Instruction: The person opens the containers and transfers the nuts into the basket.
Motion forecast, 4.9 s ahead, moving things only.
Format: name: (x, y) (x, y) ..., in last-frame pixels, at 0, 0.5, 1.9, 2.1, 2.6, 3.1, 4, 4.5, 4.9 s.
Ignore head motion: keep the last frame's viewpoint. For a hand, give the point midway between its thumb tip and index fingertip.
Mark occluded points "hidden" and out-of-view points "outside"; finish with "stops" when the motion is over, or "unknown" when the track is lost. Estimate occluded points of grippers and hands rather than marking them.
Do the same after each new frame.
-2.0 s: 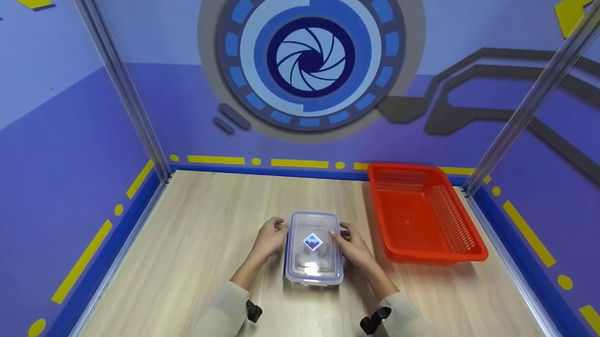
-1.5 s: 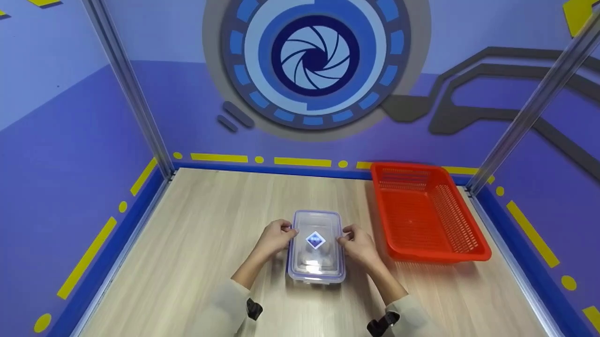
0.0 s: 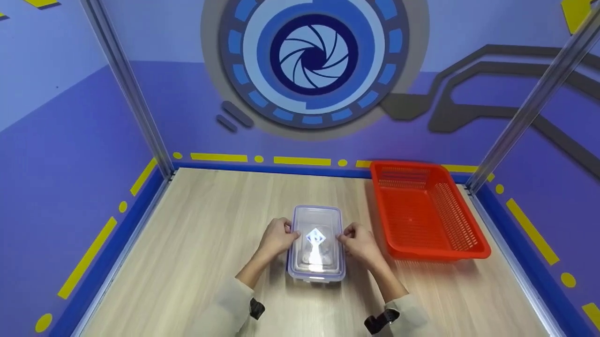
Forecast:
clear plastic lid with blue rim: (316, 241) (309, 227) (272, 196) (269, 193) (262, 196) (257, 207) (239, 227) (236, 236) (237, 241)
left hand: (299, 233) (290, 218) (246, 187) (242, 187) (235, 191) (235, 206) (220, 223) (217, 232) (220, 235)
right hand: (344, 240) (337, 227) (302, 194) (304, 191) (302, 195) (291, 207) (270, 227) (267, 238) (268, 243)

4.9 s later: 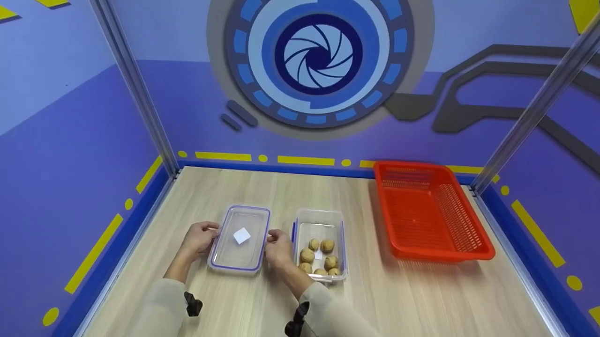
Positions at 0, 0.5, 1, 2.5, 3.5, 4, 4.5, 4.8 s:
left hand: (223, 233) (224, 237) (224, 238) (240, 220) (292, 218) (296, 225) (303, 227) (303, 227)
right hand: (272, 241) (272, 245) (272, 251) (267, 237) (320, 225) (317, 232) (316, 238) (317, 240)

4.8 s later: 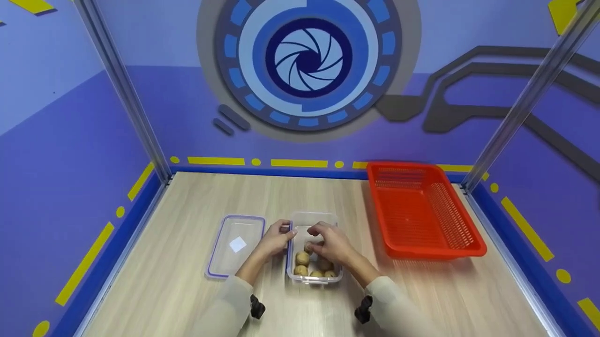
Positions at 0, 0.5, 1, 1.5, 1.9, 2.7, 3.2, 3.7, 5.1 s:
small round brown nut: (308, 248) (308, 248) (309, 248) (309, 247) (309, 246) (309, 245) (309, 246) (309, 245) (349, 211)
right hand: (312, 242) (312, 247) (312, 249) (312, 248) (312, 248) (311, 247) (311, 247) (312, 247) (352, 214)

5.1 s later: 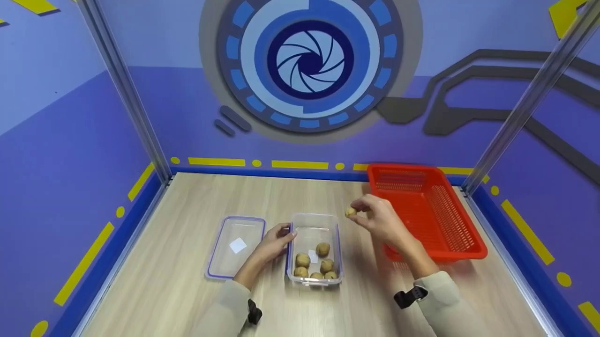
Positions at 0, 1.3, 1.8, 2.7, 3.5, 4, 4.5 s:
small round brown nut: (351, 213) (400, 210) (401, 212) (397, 207) stops
right hand: (353, 216) (402, 211) (403, 214) (401, 211) (355, 217) (324, 233) (311, 245)

